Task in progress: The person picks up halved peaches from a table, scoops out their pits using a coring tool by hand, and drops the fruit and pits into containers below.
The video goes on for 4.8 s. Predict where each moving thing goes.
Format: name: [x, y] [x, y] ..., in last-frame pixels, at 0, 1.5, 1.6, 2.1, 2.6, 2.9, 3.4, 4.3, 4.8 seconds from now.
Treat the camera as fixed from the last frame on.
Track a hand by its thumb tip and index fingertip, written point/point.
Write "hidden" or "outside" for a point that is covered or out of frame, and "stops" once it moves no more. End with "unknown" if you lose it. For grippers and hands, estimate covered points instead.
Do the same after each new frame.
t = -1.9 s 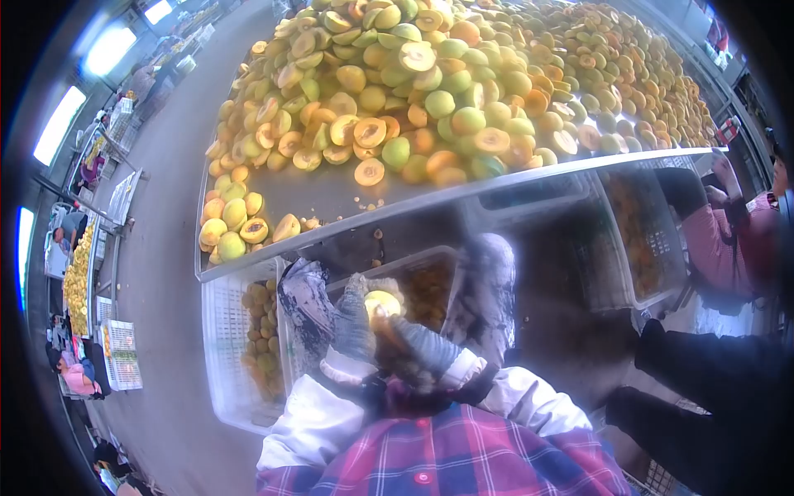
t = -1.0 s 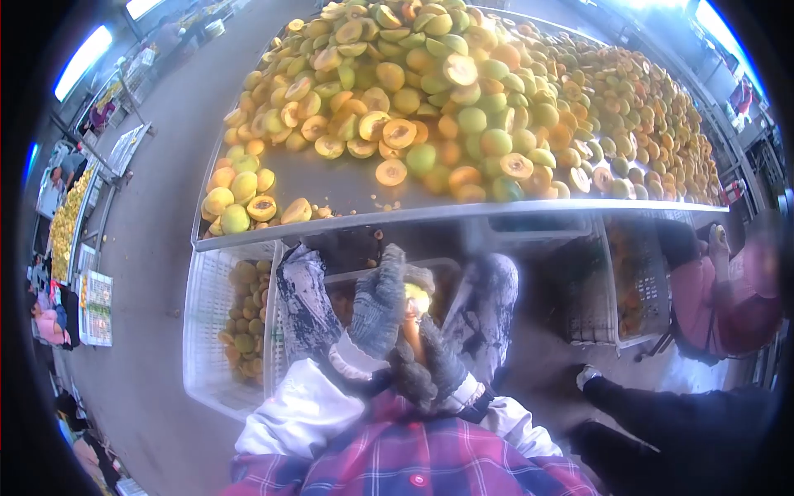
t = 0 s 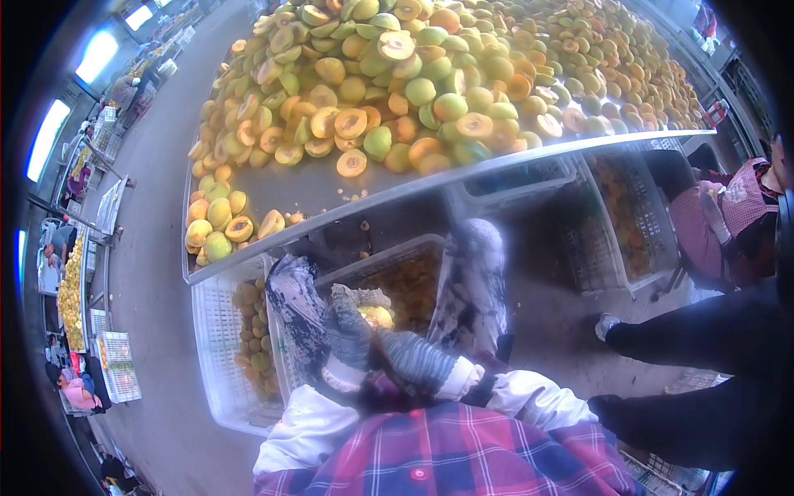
wooden-handled coring tool: [376, 332] [359, 359] [362, 342] [371, 328] [372, 340] [372, 347] [375, 358] [398, 293] [370, 260]
yellow-green peach half: [376, 319] [355, 313] [348, 312] hidden hidden hidden hidden hidden hidden
orange peach half: [351, 164] [351, 164] [351, 164] [351, 164] [351, 164] [351, 164] [351, 164] [347, 161] [341, 273]
left hand: [336, 287]/[373, 295] [320, 287]/[355, 285] [311, 286]/[345, 283] [227, 322]/[230, 317] [330, 298]/[312, 292] [360, 303]/[346, 289] [378, 301]/[369, 301] [353, 152]/[350, 144] [345, 264]/[318, 256]
right hand: [373, 347]/[369, 333] [371, 371]/[359, 369] [371, 358]/[358, 358] [381, 327]/[368, 337] [379, 329]/[361, 337] [380, 354]/[364, 365] [388, 357]/[373, 377] [392, 295]/[389, 281] [349, 263]/[347, 250]

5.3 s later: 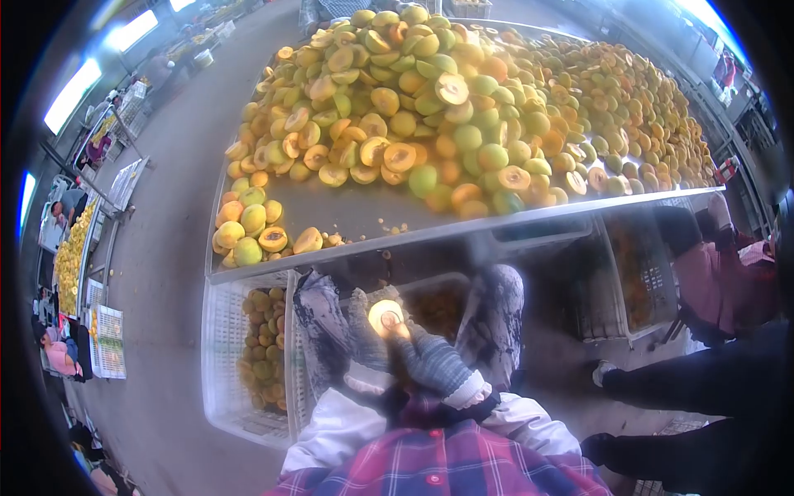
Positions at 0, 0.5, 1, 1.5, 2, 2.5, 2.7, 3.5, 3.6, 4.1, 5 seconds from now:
wooden-handled coring tool: [398, 329] [404, 340] [398, 345] [408, 364] [406, 360] [413, 339] [410, 341] [409, 341] [412, 343] [408, 281] [412, 323]
orange peach half: [385, 317] [397, 327] [400, 322] [412, 335] [261, 352] hidden hidden hidden hidden hidden hidden
yellow-orange peach half: [373, 151] [373, 151] [373, 151] [373, 151] [373, 151] hidden hidden hidden [384, 152] [378, 294] [387, 307]
orange peach half: [399, 157] [399, 157] [399, 157] [399, 157] [399, 157] [399, 157] [407, 163] [384, 219] stops
left hand: [358, 292]/[384, 291] [374, 314]/[378, 302] [383, 284]/[407, 302] [385, 289]/[416, 299] [227, 331]/[226, 325] [406, 156]/[391, 135] [412, 169]/[400, 149] [383, 160]/[378, 139] [384, 156]/[376, 138] [381, 275]/[387, 264] [363, 287]/[388, 284]
right hand: [402, 346]/[398, 323] [402, 348]/[402, 347] [406, 351]/[390, 346] [418, 349]/[399, 358] [405, 357]/[404, 379] [404, 341]/[392, 349] [403, 340]/[390, 347] [404, 340]/[395, 340] [406, 339]/[397, 336] [402, 286]/[399, 267] [417, 344]/[406, 326]

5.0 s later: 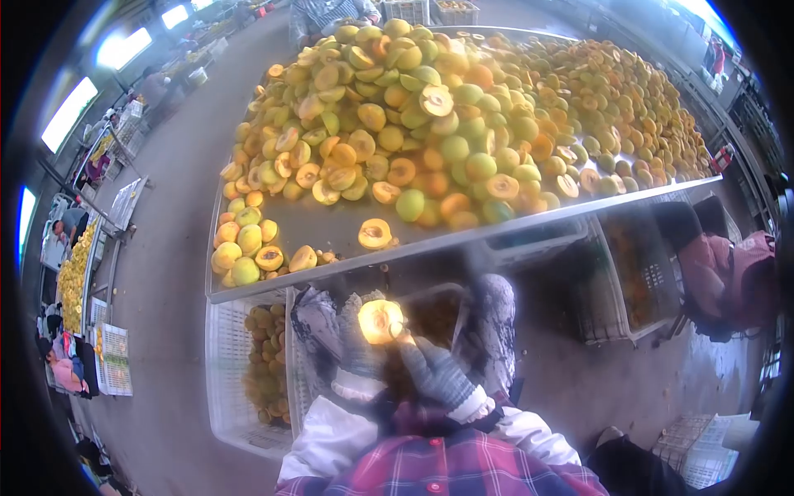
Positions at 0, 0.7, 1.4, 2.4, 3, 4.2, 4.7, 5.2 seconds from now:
wooden-handled coring tool: [404, 336] [401, 337] [410, 346] [409, 348] [396, 349] [402, 370] [405, 382] [400, 358]
yellow-orange peach half: [380, 321] [398, 327] [414, 336] [407, 333] [406, 335] [411, 351] [307, 354] hidden
left hand: [355, 303]/[380, 299] [388, 323]/[379, 313] [412, 327]/[401, 315] [394, 317]/[398, 312] [407, 326]/[412, 315] [405, 327]/[417, 330] [298, 336]/[298, 330] [378, 228]/[361, 210]
right hand: [410, 357]/[399, 339] [403, 358]/[402, 333] [412, 358]/[402, 364] [403, 379]/[398, 360] [395, 392]/[391, 351] [406, 362]/[396, 383] [416, 365]/[399, 382] [401, 364]/[391, 360]

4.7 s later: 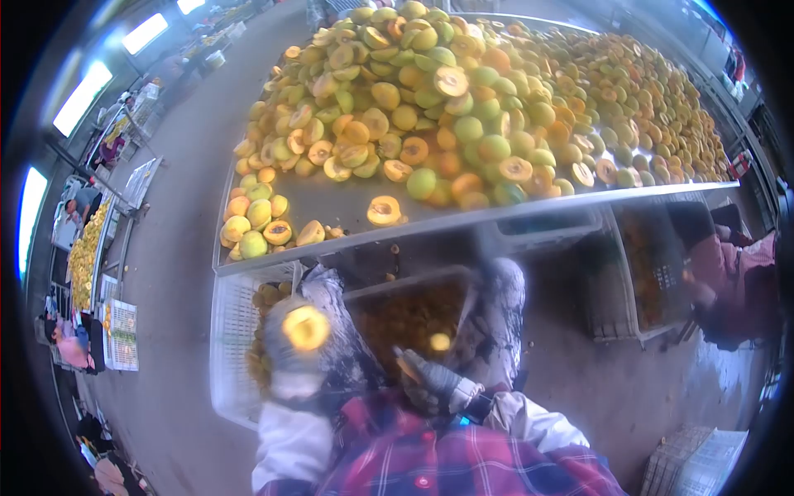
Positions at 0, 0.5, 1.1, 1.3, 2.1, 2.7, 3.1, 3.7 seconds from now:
wooden-handled coring tool: [404, 363] [401, 339] [408, 315] [392, 303] [396, 310] [390, 320] stops
orange peach half: [383, 211] [386, 209] [359, 260] [370, 286] [390, 297] [393, 306] [397, 297] [402, 303]
left hand: [298, 309]/[299, 303] [387, 205]/[371, 187] [326, 238]/[334, 241] [367, 277]/[365, 265] [389, 282]/[382, 273] [391, 297]/[382, 282] [402, 288]/[395, 267] [398, 272]/[407, 277]
right hand: [417, 346]/[399, 362] [402, 345]/[393, 340] [409, 320]/[395, 308] [397, 323]/[391, 308] [394, 336]/[389, 308] [415, 330]/[391, 328] [402, 326]/[383, 319] [405, 331]/[385, 323]

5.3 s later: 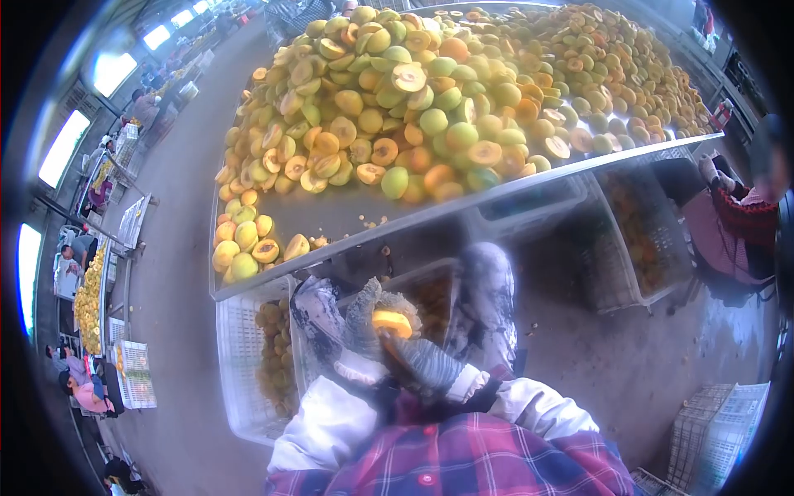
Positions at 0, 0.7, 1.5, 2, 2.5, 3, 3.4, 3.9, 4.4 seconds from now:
wooden-handled coring tool: [388, 340] [371, 391] [396, 343] [387, 355] [376, 368] [378, 348] [394, 333] [401, 336] [397, 338]
orange peach half: [391, 324] [364, 318] hidden hidden hidden hidden hidden hidden hidden
green-skinned peach half: [395, 182] [395, 182] [395, 182] [368, 213] [335, 306] [361, 311] [369, 314] [386, 325] [387, 324]
peach pit with orange flesh: hidden [369, 390] [390, 338] [381, 348] [369, 359] [383, 338] [399, 321] [417, 322] hidden
left hand: [376, 282]/[404, 298] [323, 293]/[360, 290] [401, 188]/[389, 160] [362, 206]/[382, 200] [318, 292]/[326, 281] [341, 296]/[366, 288] [366, 302]/[376, 289] [384, 314]/[384, 305] [390, 316]/[382, 307]
right hand: [388, 350]/[378, 346] [378, 385]/[373, 375] [402, 349]/[388, 349] [392, 340]/[380, 323] [388, 395]/[367, 362] [384, 370]/[372, 346] [401, 355]/[385, 335] [411, 354]/[396, 328] [401, 350]/[398, 338]

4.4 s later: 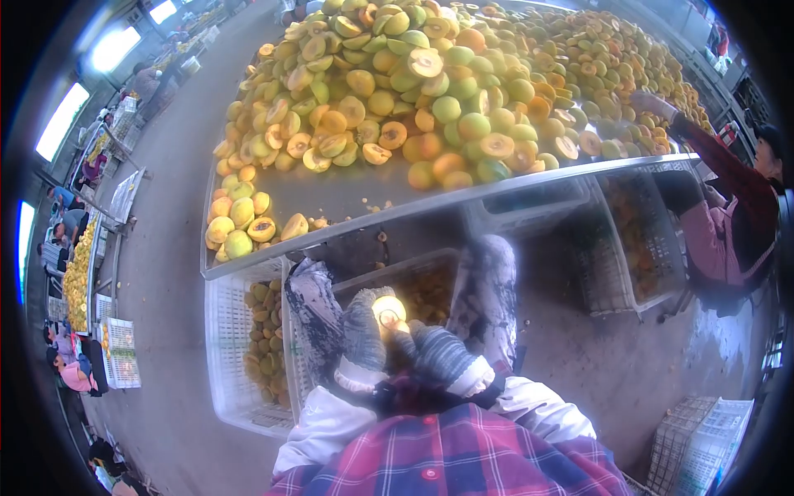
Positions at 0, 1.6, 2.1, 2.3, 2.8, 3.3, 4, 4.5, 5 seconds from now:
wooden-handled coring tool: [398, 327] [394, 316] [387, 326] [389, 340] [385, 339] [389, 334] [373, 291] [376, 299] [383, 300]
green-skinned peach half: [388, 312] [398, 298] [395, 306] [386, 306] hidden hidden hidden hidden hidden
orange peach half: [376, 154] [376, 154] [376, 154] [376, 154] [376, 154] [370, 153] [356, 280] [370, 292] [382, 286]
left hand: [393, 304]/[384, 294] [372, 256]/[377, 260] [392, 273]/[399, 277] [365, 256]/[394, 275] [328, 177]/[321, 171] [374, 145]/[367, 143] [320, 261]/[328, 253] [354, 282]/[344, 274] [380, 278]/[366, 260]
right hand: [402, 340]/[398, 327] [417, 333]/[406, 344] [397, 320]/[382, 345] [403, 321]/[383, 334] [383, 352]/[374, 352] [390, 336]/[380, 334] [378, 312]/[368, 298] [382, 328]/[375, 293] [387, 305]/[367, 322]

